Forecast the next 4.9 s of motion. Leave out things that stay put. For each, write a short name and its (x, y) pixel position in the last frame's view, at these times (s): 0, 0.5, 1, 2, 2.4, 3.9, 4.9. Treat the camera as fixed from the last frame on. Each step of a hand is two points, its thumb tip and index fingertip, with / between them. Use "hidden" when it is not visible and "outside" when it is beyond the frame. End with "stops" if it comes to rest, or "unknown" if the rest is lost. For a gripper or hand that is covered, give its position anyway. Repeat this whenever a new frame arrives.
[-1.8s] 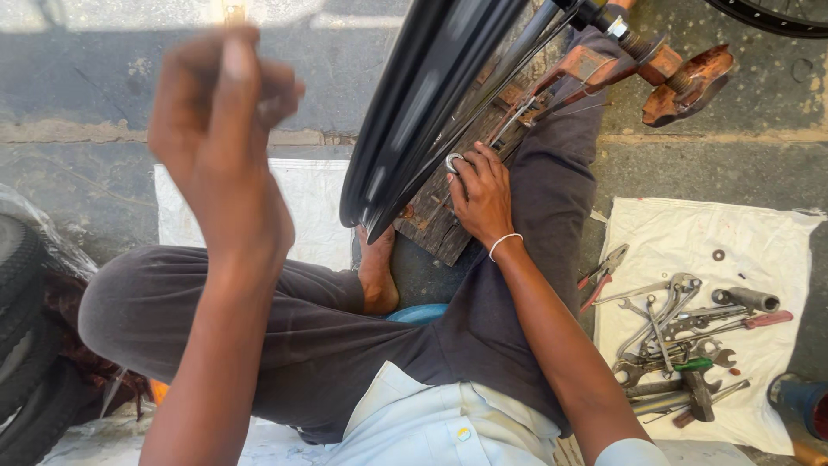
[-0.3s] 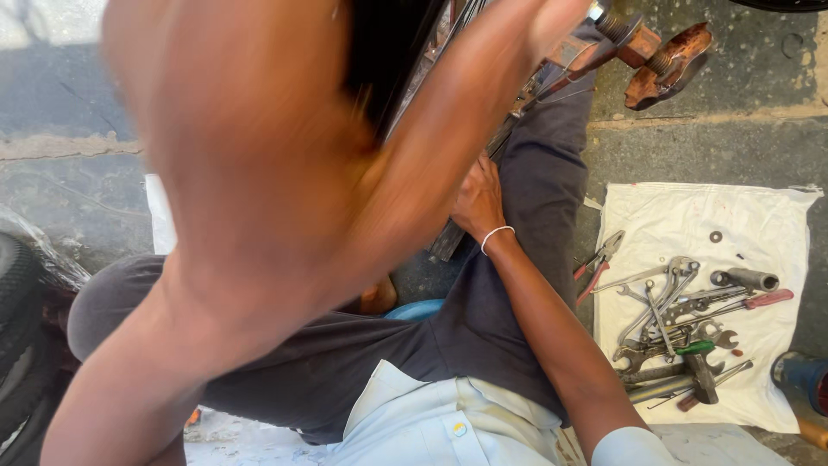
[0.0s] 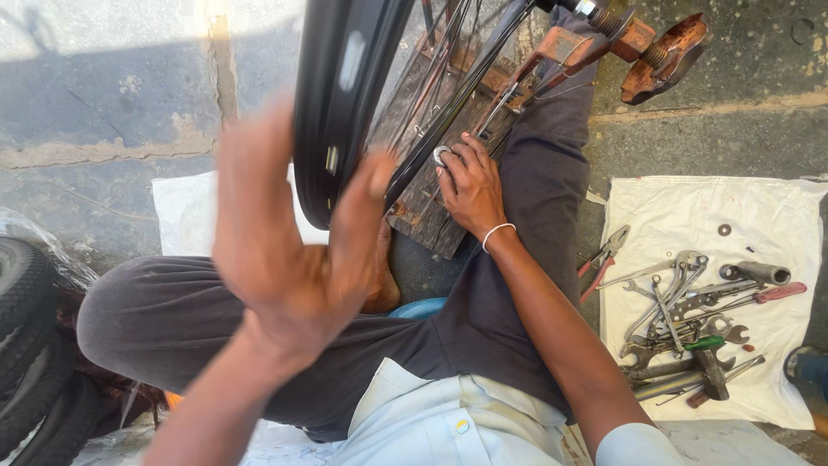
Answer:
black spoked bicycle wheel: (395, 91) (410, 90) (416, 79) outside outside outside outside
round metal spoke key: (441, 157) (444, 155) (404, 196) (436, 135) hidden outside outside
left hand: (367, 174)/(328, 149) (383, 217)/(364, 197) (377, 227)/(350, 172) (403, 174)/(331, 76) (403, 183)/(348, 96) (388, 193)/(351, 138) (387, 205)/(357, 157)
right hand: (441, 171)/(442, 155) (443, 171)/(445, 154) (409, 210)/(416, 181) (382, 105)/(400, 63) (384, 157)/(304, 31) outside outside

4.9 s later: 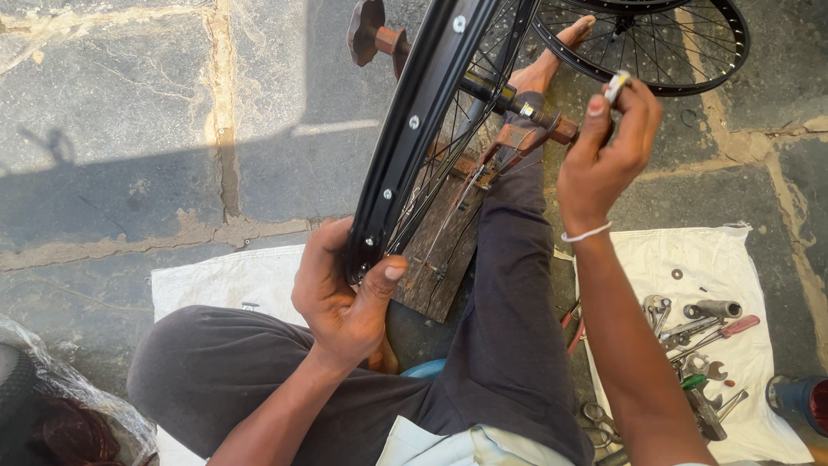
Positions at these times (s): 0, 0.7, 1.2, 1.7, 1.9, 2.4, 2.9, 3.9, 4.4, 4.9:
black spoked bicycle wheel: (446, 104) (465, 107) (468, 116) (486, 108) (484, 113) (476, 108) (486, 103) (500, 106) (518, 104) (521, 104)
round metal spoke key: (617, 87) hidden hidden (442, 279) stops
left hand: (403, 266)/(375, 232) (426, 64)/(437, 53) (442, 70)/(443, 66) (425, 83)/(438, 69) (417, 79)/(435, 74) (430, 74)/(437, 57) (431, 81)/(440, 70) (432, 79)/(438, 75) (475, 56)/(467, 40) (453, 73)/(471, 59)
right hand: (597, 93)/(603, 88) (438, 298)/(445, 292) (442, 275)/(449, 268) (448, 262)/(455, 257) (441, 281)/(446, 276) (445, 297)/(447, 292) (434, 301)/(436, 296) (443, 289)/(444, 277) (604, 144)/(609, 135) (608, 106)/(606, 117)

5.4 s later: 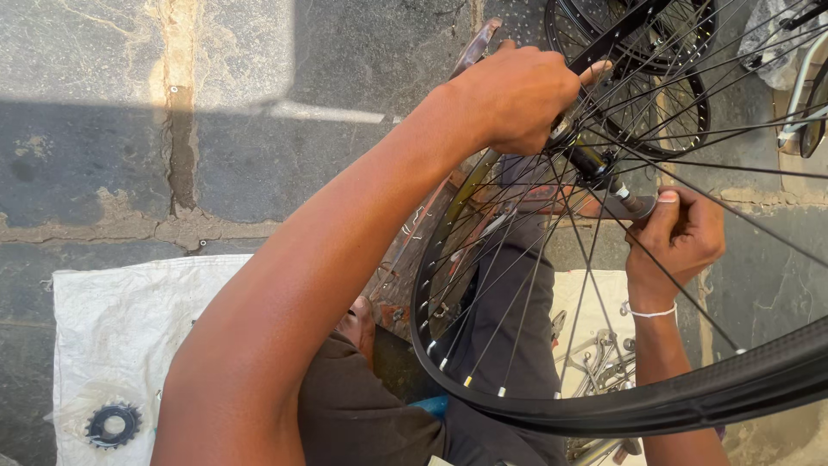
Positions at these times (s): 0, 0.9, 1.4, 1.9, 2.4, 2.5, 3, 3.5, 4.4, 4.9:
left hand: (521, 121)/(534, 113) (538, 105)/(547, 76) (521, 108)/(561, 84) (539, 119)/(535, 112) (551, 110)/(545, 109) (548, 105)/(544, 107) (536, 108)/(536, 109) (559, 92)/(565, 84) (511, 116)/(518, 109) (519, 111)/(529, 103)
right hand: (671, 188)/(660, 200) (669, 189)/(663, 196) (669, 188)/(661, 201) (671, 189)/(667, 195) (671, 192)/(660, 205) (671, 190)/(664, 202) (548, 390)/(639, 326) (587, 307)/(586, 290) (662, 182)/(656, 172) (663, 179)/(652, 173)

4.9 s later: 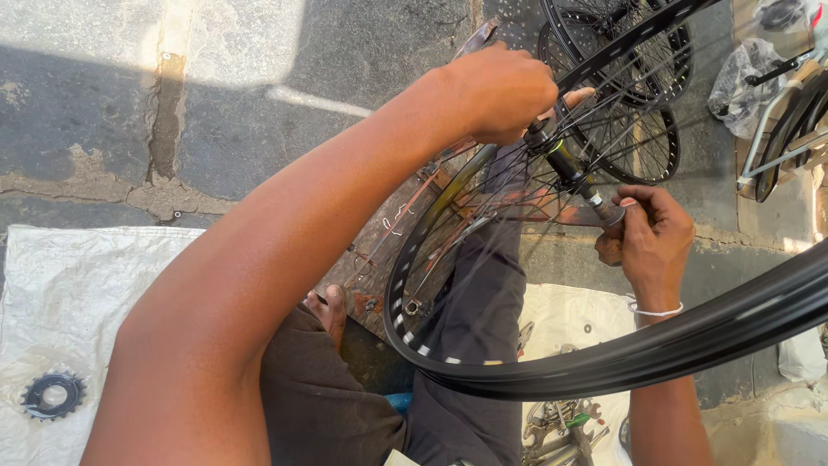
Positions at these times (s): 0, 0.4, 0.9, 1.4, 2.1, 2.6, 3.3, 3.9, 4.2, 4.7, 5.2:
left hand: (505, 119)/(515, 113) (504, 126)/(516, 116) (509, 117)/(514, 112) (505, 127)/(517, 114) (521, 116)/(525, 101) (528, 120)/(535, 90) (502, 105)/(502, 100) (499, 118)/(510, 105) (500, 107)/(501, 103) (492, 114)/(496, 106) (503, 109)/(507, 104)
right hand: (631, 198)/(622, 192) (631, 196)/(623, 194) (631, 194)/(623, 192) (588, 204)/(595, 185) stops

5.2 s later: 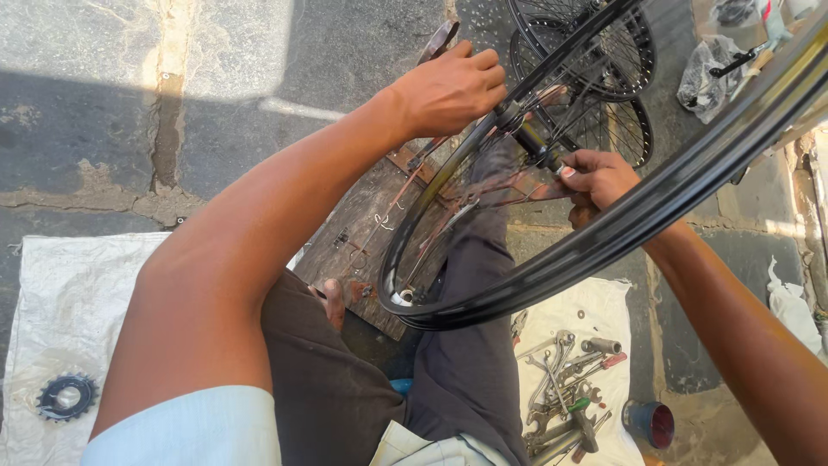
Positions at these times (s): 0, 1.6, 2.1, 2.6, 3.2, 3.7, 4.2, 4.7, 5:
black spoked bicycle wheel: (533, 142) hidden (400, 200) (390, 206) (376, 215) (353, 220) (353, 222) (359, 223) (362, 226)
round metal spoke key: (406, 295) (395, 292) (407, 288) (408, 257) (390, 253) stops
right hand: (565, 171)/(557, 177) (390, 297)/(399, 281) (403, 282)/(411, 278) (402, 268)/(410, 254) (389, 266)/(392, 253) stops

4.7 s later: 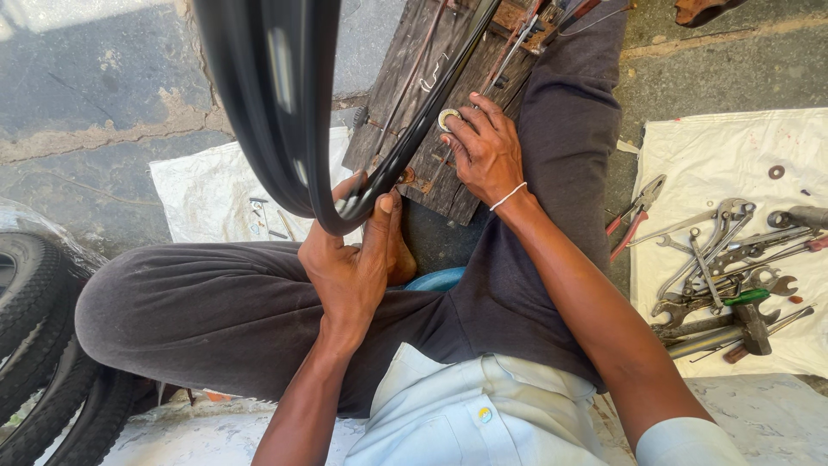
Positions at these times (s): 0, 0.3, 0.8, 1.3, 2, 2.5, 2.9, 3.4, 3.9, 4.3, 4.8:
black spoked bicycle wheel: (330, 84) (335, 88) (363, 77) outside outside outside outside outside outside outside outside
round metal spoke key: (450, 120) (450, 120) (447, 121) (383, 95) (376, 46) (369, 2) (330, 44) (337, 74) (333, 40) (353, 49) (373, 70)
left hand: (386, 203)/(362, 177) (388, 201)/(363, 173) (312, 242)/(272, 181) (365, 169)/(325, 93) (382, 132)/(283, 3) (360, 139)/outside (350, 143)/(253, 19) (352, 152)/(261, 28) (352, 143)/(258, 8) (359, 155)/(285, 64) (376, 150)/(281, 22)
right hand: (446, 137)/(447, 120) (446, 135)/(447, 119) (440, 135)/(442, 118) (377, 146)/(402, 49) (365, 46)/outside (343, 59)/outside (360, 118)/(275, 6) (292, 53)/outside (352, 108)/outside (355, 124)/(238, 1) (336, 49)/(356, 0)

